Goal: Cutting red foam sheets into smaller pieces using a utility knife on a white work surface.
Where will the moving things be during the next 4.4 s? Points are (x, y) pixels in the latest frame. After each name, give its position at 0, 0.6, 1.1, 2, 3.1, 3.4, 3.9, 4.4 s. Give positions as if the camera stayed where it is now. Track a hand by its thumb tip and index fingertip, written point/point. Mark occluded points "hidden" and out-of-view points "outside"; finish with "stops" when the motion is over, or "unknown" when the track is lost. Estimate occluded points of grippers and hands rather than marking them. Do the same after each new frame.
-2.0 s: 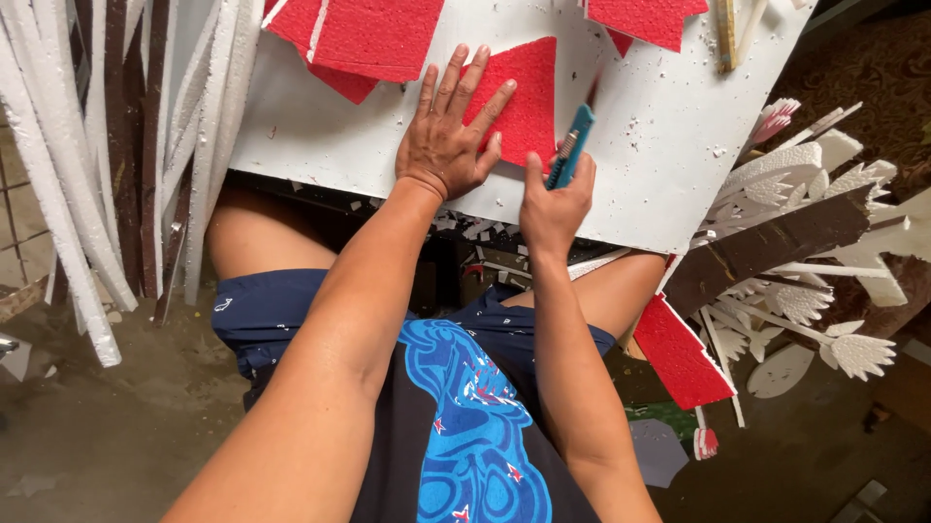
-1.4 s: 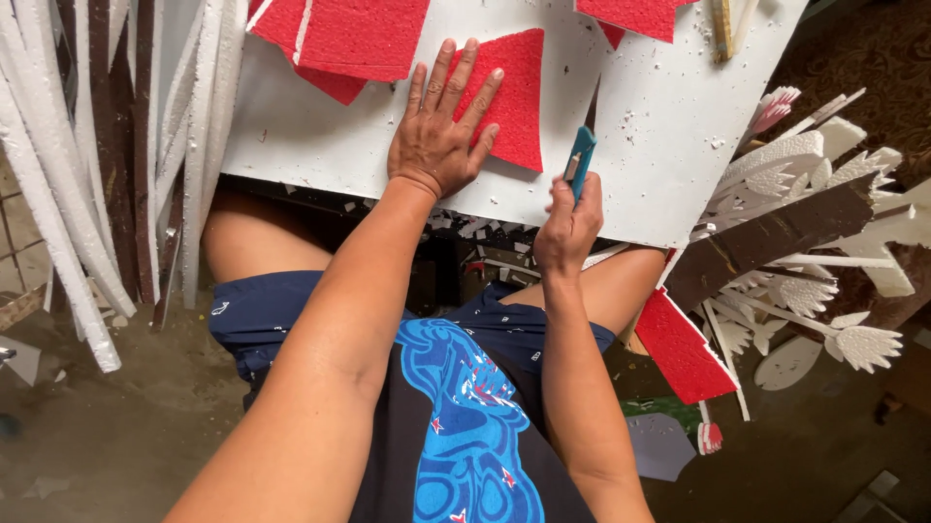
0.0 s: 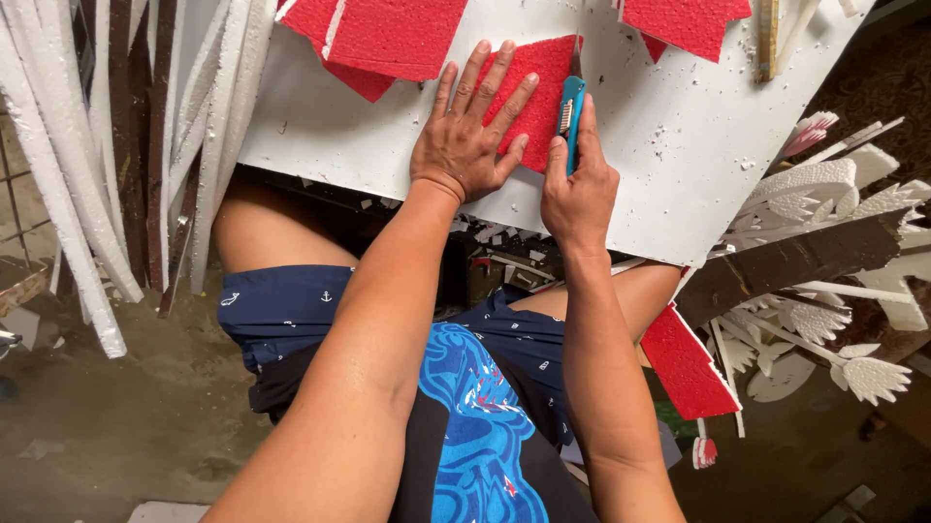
teal utility knife: (572, 105) (573, 103) (572, 99) (562, 147) (557, 195) (557, 209) (567, 262) (570, 103)
right hand: (563, 140)/(589, 97) (564, 138)/(592, 81) (567, 135)/(586, 79) (556, 184)/(575, 129) (555, 232)/(566, 177) (556, 248)/(567, 194) (569, 295)/(574, 244) (558, 137)/(590, 88)

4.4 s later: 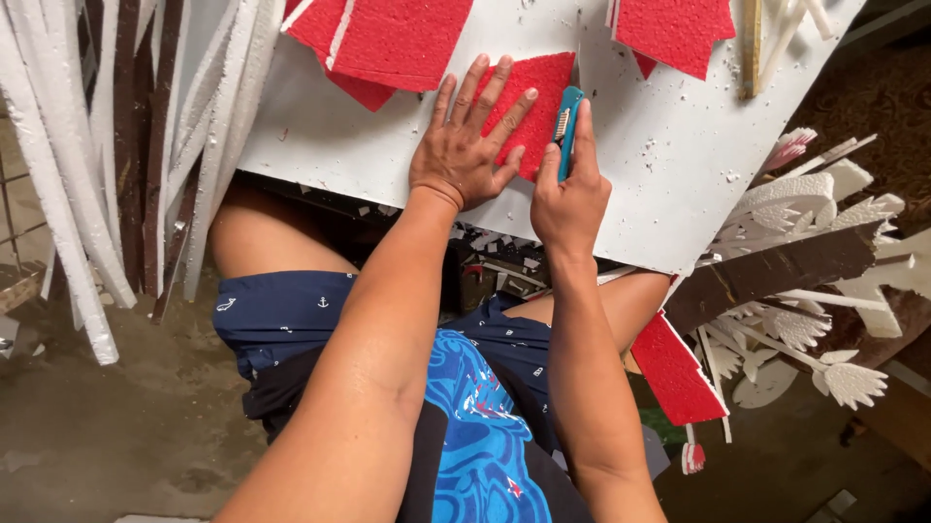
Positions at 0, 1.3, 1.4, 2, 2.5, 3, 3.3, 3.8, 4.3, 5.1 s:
teal utility knife: (567, 116) (552, 176) (553, 186) (551, 231) (575, 158) (561, 115) (560, 105) (557, 126) (554, 155) (549, 220)
right hand: (556, 148)/(586, 102) (548, 216)/(562, 163) (547, 224)/(561, 171) (549, 269)/(560, 218) (565, 191)/(592, 143) (552, 148)/(577, 99) (548, 141)/(575, 87) (548, 163)/(570, 110) (547, 194)/(564, 138) (551, 261)/(559, 203)

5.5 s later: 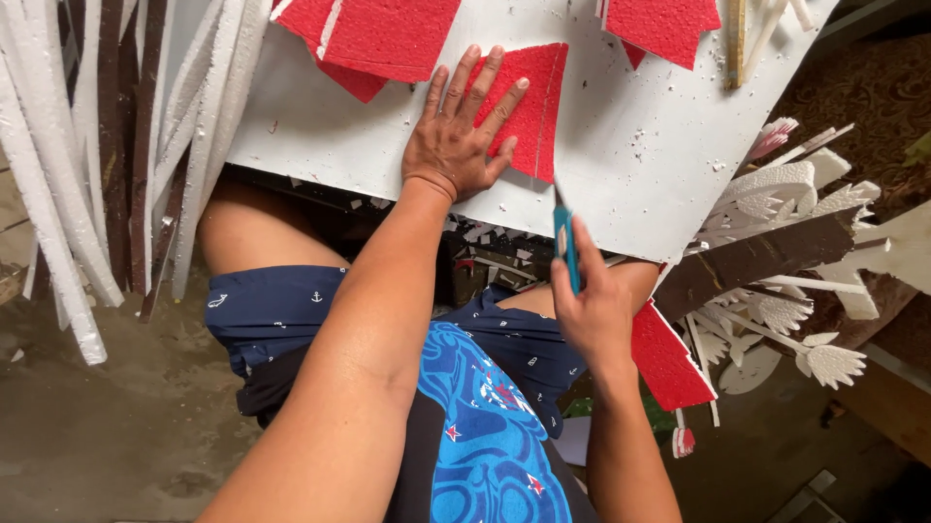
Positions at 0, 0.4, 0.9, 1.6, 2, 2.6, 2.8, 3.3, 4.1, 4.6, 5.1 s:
teal utility knife: (564, 234) (558, 107) (553, 102) (565, 234) (579, 143) (604, 195) (577, 116) (627, 160) (636, 154) stops
red trapezoid foam piece: (514, 106) (509, 104) (510, 101) (510, 106) (511, 104) (511, 102) (511, 102) (512, 106) (524, 124) outside outside
thin red foam strip: hidden hidden hidden (566, 125) (582, 126) (541, 258) (527, 289) (527, 289) hidden hidden hidden
red foam piece with pointed spike: (390, 29) (390, 29) (390, 29) (390, 29) (390, 29) (390, 29) (390, 29) (390, 29) (390, 29) (390, 29) outside
left hand: (510, 138)/(527, 77) (511, 136)/(526, 75) (513, 133)/(525, 72) (511, 138)/(527, 77) (515, 138)/(531, 78) (515, 138)/(528, 74) (515, 137)/(527, 74) (519, 140)/(529, 76) (523, 181)/(525, 103) (598, 92)/outside (457, 54)/outside
right hand: (556, 261)/(573, 215) (547, 140)/(575, 91) (542, 134)/(568, 83) (539, 263)/(568, 238) (546, 160)/(570, 174) (571, 212)/(577, 216) (544, 149)/(549, 132) (621, 166)/(625, 177) (626, 165)/(622, 177) stops

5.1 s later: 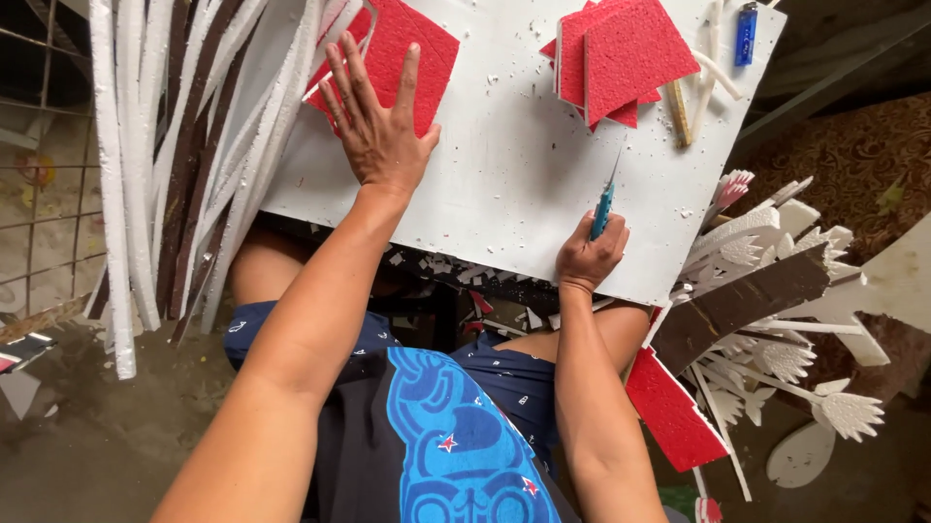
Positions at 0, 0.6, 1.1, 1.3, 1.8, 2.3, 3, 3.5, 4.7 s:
teal utility knife: (604, 205) (601, 207) (601, 208) (599, 207) (592, 210) (543, 182) (530, 162) (529, 160) (525, 195)
red foam piece with pointed spike: (400, 73) (487, 192) (492, 173) (489, 166) (488, 162) (478, 153) stops
left hand: (444, 129)/(409, 40) (480, 242)/(502, 184) (484, 223)/(513, 168) (482, 213)/(507, 160) (483, 215)/(507, 165) (479, 206)/(501, 152) (488, 205)/(501, 148) stops
right hand: (597, 215)/(595, 225) (594, 214)/(594, 225) (592, 215)/(594, 227) (592, 214)/(592, 225) (582, 226)/(593, 219) (536, 219)/(552, 177) (525, 196)/(544, 159) (525, 194)/(543, 156) (519, 230)/(537, 192)

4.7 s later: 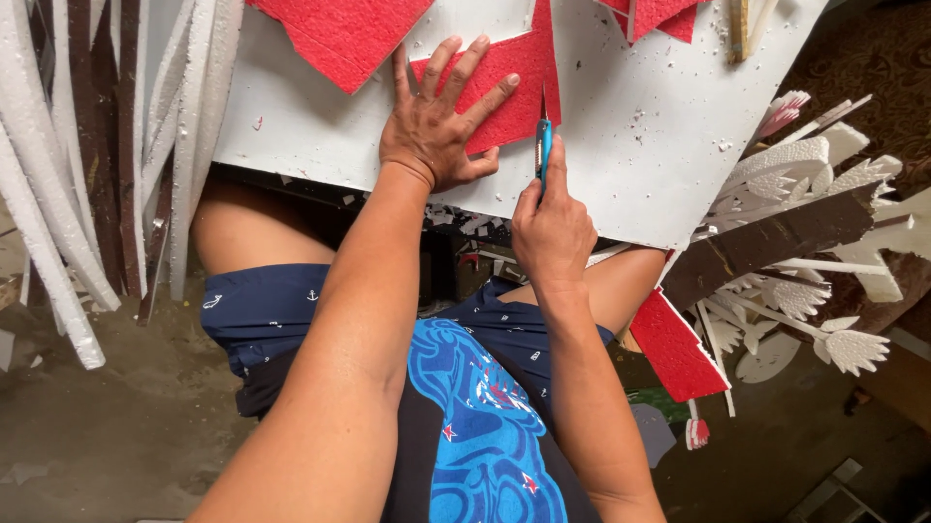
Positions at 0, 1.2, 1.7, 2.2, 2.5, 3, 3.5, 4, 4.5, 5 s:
teal utility knife: (544, 142) (564, 171) (555, 95) (551, 96) (550, 95) (538, 158) (531, 199) (565, 109) (554, 94) (551, 82)
right hand: (537, 187)/(559, 137) (557, 213)/(583, 161) (549, 143)/(575, 82) (547, 142)/(569, 81) (543, 146)/(569, 83) (532, 207)/(554, 150) (525, 243)/(546, 188) (559, 155)/(585, 93) (550, 140)/(573, 80) (548, 128)/(571, 66)

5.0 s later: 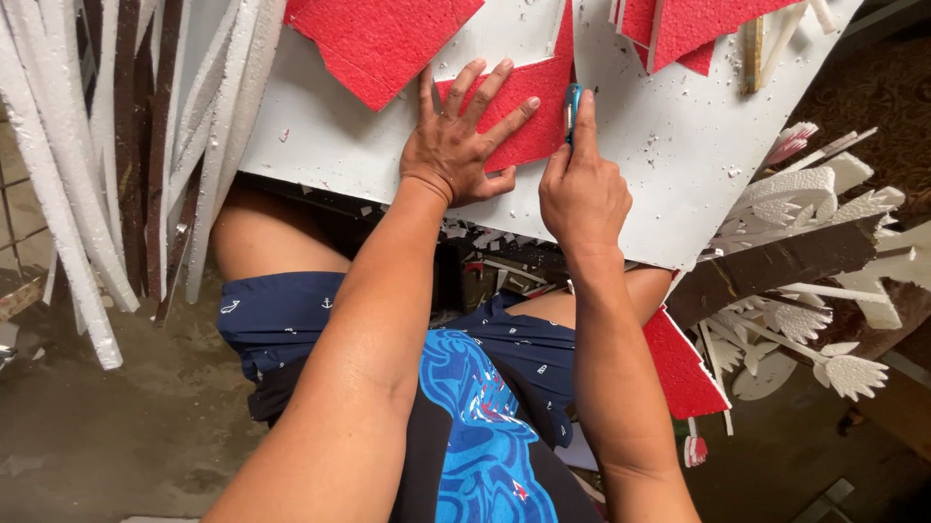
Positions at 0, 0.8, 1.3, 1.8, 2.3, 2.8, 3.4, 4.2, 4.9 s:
teal utility knife: (572, 106) (552, 198) (590, 150) (575, 115) (572, 107) (564, 135) (551, 184) (575, 119) (569, 102)
right hand: (566, 151)/(591, 92) (544, 242)/(567, 187) (580, 194)/(611, 139) (568, 157)/(594, 101) (567, 153)/(591, 94) (557, 181)/(581, 124) (544, 229)/(567, 175) (570, 161)/(596, 104) (565, 145)/(587, 87)

